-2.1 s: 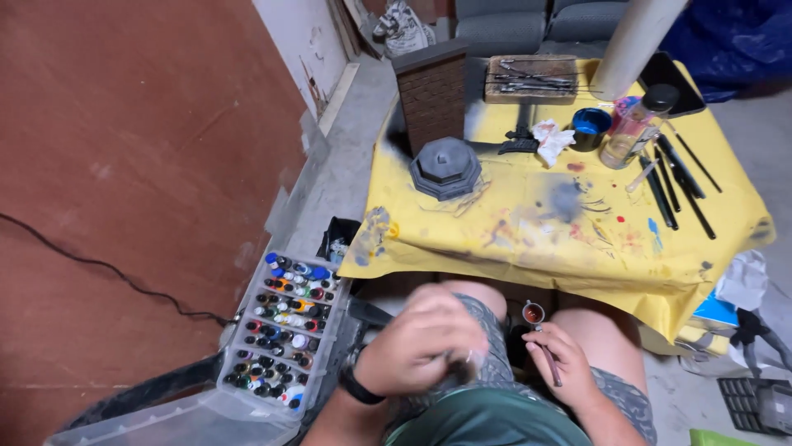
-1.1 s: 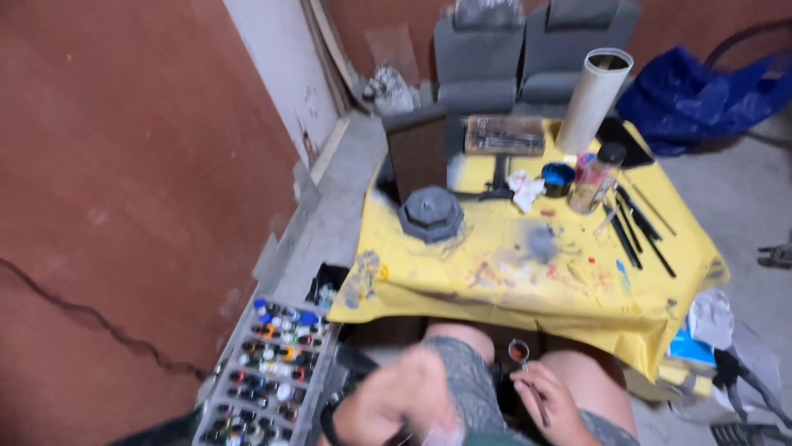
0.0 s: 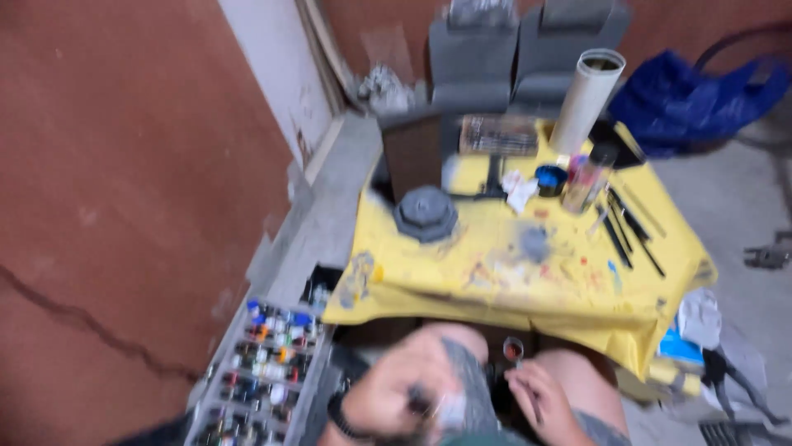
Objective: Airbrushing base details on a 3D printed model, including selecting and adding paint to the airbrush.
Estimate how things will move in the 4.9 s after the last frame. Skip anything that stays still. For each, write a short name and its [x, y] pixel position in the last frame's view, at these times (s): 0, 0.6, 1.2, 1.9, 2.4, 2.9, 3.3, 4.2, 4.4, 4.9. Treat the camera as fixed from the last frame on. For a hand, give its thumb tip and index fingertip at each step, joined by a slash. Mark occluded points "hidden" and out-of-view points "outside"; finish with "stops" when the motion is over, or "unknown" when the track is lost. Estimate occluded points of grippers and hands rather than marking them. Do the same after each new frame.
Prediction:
small brown paint bottle with blue label: [448, 408] [440, 426] [449, 406] [452, 409] [450, 374] [445, 399] [450, 376] [453, 393] [449, 396] [450, 386]
black bottle cap: [420, 399] [404, 420] [421, 399] [425, 397] [457, 375] [418, 385] [438, 371] [432, 377] [429, 382] [449, 384]
left hand: [436, 436]/[457, 404] [413, 445]/[444, 421] [451, 426]/[450, 400] [441, 435]/[453, 404] [468, 402]/[468, 369] [437, 431]/[446, 389] [446, 424]/[455, 393] [451, 416]/[458, 384] [447, 425]/[458, 390] [465, 415]/[467, 380]

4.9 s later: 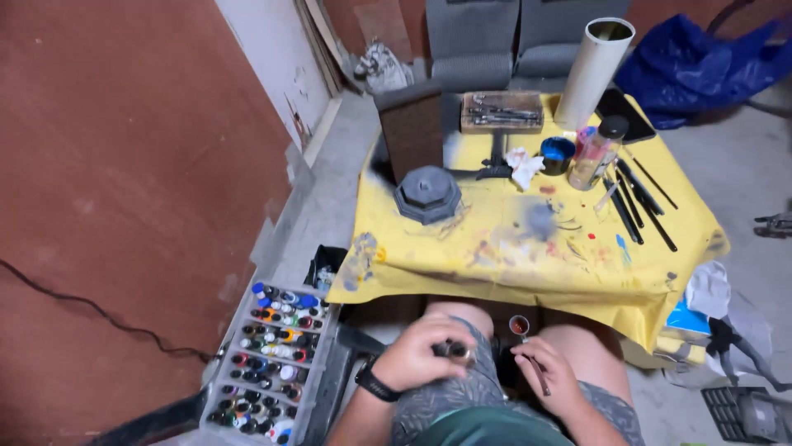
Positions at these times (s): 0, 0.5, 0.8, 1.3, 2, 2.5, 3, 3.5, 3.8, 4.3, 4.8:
small brown paint bottle with blue label: [457, 353] [451, 365] [450, 345] [444, 363] [453, 344] [450, 368] [453, 346] [447, 359] [454, 348] stops
black bottle cap: [455, 351] [429, 353] [450, 342] [420, 347] [460, 343] [424, 355] [452, 343] [424, 346] [449, 343] [438, 345] [447, 348]
left hand: [471, 380]/[473, 347] [446, 389]/[458, 359] [464, 371]/[466, 337] [441, 390]/[454, 352] [469, 370]/[470, 341] [442, 395]/[456, 360] [469, 368]/[469, 344] [443, 384]/[454, 348] [468, 370]/[466, 346] [463, 372]/[464, 344] [463, 377]/[466, 348]

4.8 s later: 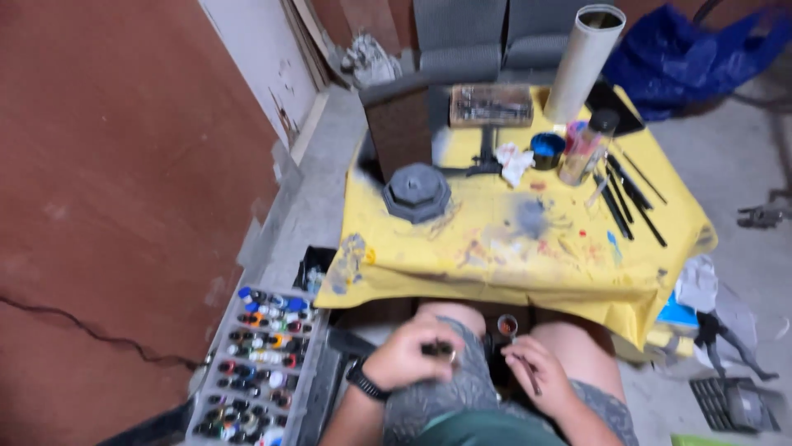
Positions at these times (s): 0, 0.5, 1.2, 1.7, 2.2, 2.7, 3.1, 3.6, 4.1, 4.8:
small brown paint bottle with blue label: [445, 354] [449, 358] [459, 334] [483, 341] [489, 357] [491, 355] [490, 353] [488, 348] [484, 343] [511, 303]
black bottle cap: [439, 348] [428, 346] [472, 323] [502, 343] [516, 350] [518, 351] [524, 347] [518, 342] [542, 335] [519, 355]
airbrush with paint cup: [517, 353] [520, 352] [531, 348] [523, 330] [531, 342] [536, 330] [533, 330] [532, 324] [561, 330] [538, 356]
left hand: [457, 378]/[459, 348] [453, 374]/[454, 347] [473, 346]/[473, 322] [489, 351]/[492, 320] [506, 369]/[503, 337] [506, 368]/[509, 353] [507, 365]/[506, 348] [500, 362]/[498, 340] [482, 350]/[501, 337] [501, 304]/[509, 284]
right hand: [509, 359]/[502, 354] [510, 356]/[504, 350] [517, 352]/[511, 347] [504, 336]/[503, 335] [510, 348]/[509, 348] [521, 341]/[525, 349] [517, 353]/[514, 341] [512, 355]/[513, 333] [538, 342]/[535, 324] [513, 361]/[512, 343]

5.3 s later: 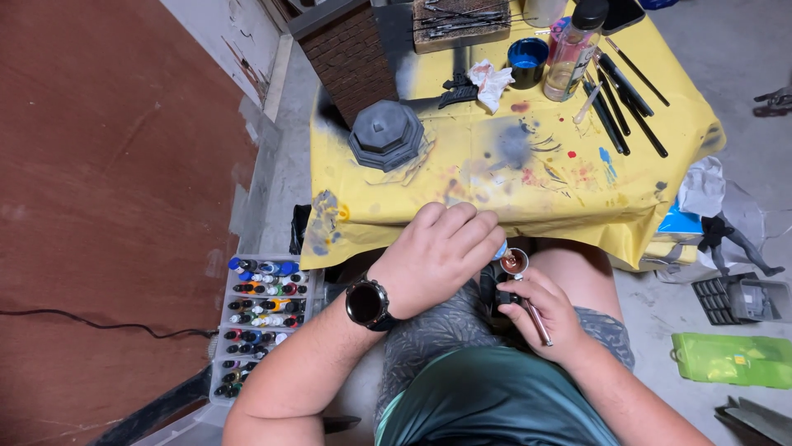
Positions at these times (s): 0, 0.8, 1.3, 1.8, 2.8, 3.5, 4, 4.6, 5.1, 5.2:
small brown paint bottle with blue label: [499, 249] [501, 250] [492, 250] [472, 274] [474, 304] [460, 309] [459, 313] [468, 305] [295, 323] [257, 337]
black bottle cap: [505, 296] [504, 298] [506, 299] [525, 279] [503, 293] [492, 295] [490, 302] [494, 289] [313, 344] [287, 352]
airbrush with paint cup: [523, 295] [523, 297] [526, 297] [547, 279] [514, 279] [507, 280] [501, 289] [515, 278] [521, 284] [511, 292]
left hand: [489, 241]/[500, 228] [493, 244]/[503, 228] [475, 242]/[493, 228] [474, 284]/[480, 260] [480, 308]/[486, 299] [467, 314]/[469, 302] [466, 324]/[463, 301] [472, 317]/[469, 274] [301, 321]/[276, 318] [260, 329]/[242, 335]
right hand: [497, 301]/[495, 283] [496, 303]/[494, 285] [496, 303]/[494, 283] [520, 287]/[522, 265] [500, 296]/[496, 290] [496, 308]/[486, 280] [490, 310]/[483, 294] [507, 292]/[494, 280] [517, 293]/[504, 288] [508, 303]/[498, 304]

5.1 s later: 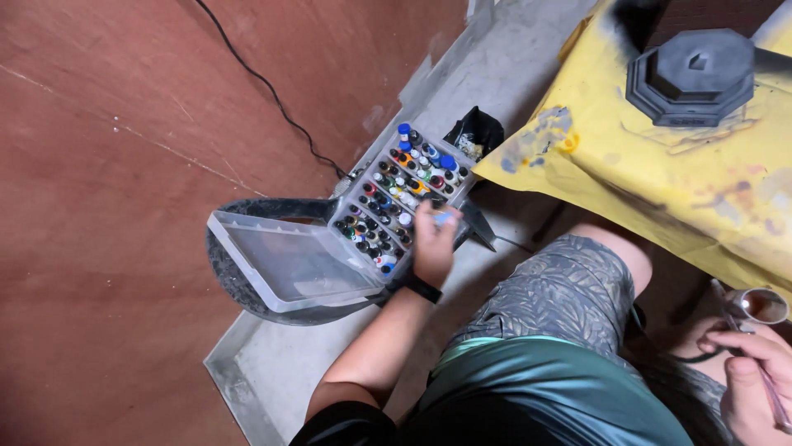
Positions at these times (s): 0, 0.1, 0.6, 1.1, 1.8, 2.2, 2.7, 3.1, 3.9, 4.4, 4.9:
small brown paint bottle with blue label: [442, 217] [405, 207] [325, 207] [347, 213] [346, 202] hidden hidden hidden hidden hidden hidden
black bottle cap: [454, 246] [424, 236] [322, 202] [346, 209] hidden hidden hidden hidden hidden hidden hidden
airbrush with paint cup: [750, 351] [726, 348] [725, 346] [715, 344] [723, 348] [718, 355] [732, 370] [727, 364] [737, 350] [719, 356] [705, 351]
left hand: [452, 219]/[427, 202] [413, 202]/[393, 196] [332, 198]/[316, 204] [350, 207]/[352, 209] [347, 206]/[342, 199] [478, 211]/[492, 210] [606, 315]/[613, 321] [607, 316]/[616, 323] [604, 316]/[612, 318] [607, 315]/[616, 315] [608, 312]/[610, 311]
right hand: [739, 356]/[713, 336] [714, 356]/[688, 346] [713, 355]/[693, 344] [696, 358]/[681, 345] [704, 356]/[686, 347] [697, 353]/[684, 357] [707, 380]/[690, 365] [701, 365]/[690, 364] [709, 359]/[693, 343] [687, 362]/[678, 348] [681, 357]/[669, 352]

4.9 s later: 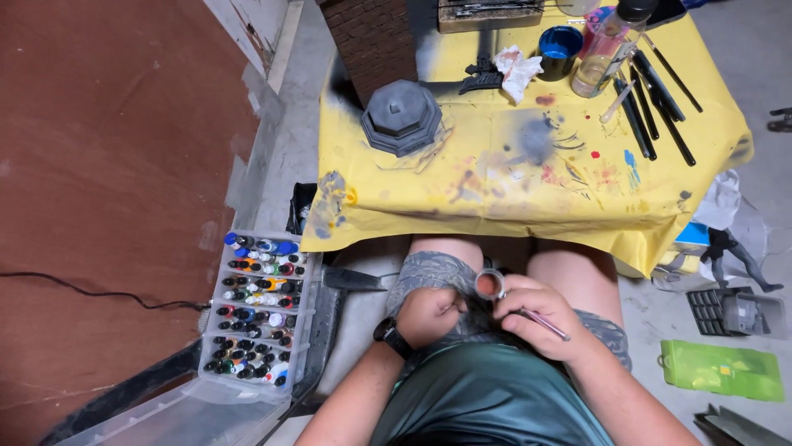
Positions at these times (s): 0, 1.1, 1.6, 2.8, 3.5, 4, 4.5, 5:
airbrush with paint cup: [512, 306] [532, 289] [556, 287] [606, 123] [569, 112] [551, 109] stops
crumpled paint-stained white tissue: [517, 72] [517, 72] [517, 72] [529, 78] [529, 103] [525, 120] stops
left hand: [460, 307]/[461, 305] [458, 309]/[464, 307] [458, 310]/[464, 309] [522, 91]/[524, 67] [518, 96]/[522, 89] [513, 106]/[520, 104] stops
right hand: [501, 321]/[496, 320] [516, 300]/[512, 299] [540, 298]/[533, 300] [595, 117]/[604, 95] [561, 112]/[567, 96] [548, 114]/[550, 100] [553, 113]/[556, 100] [550, 115]/[557, 102]

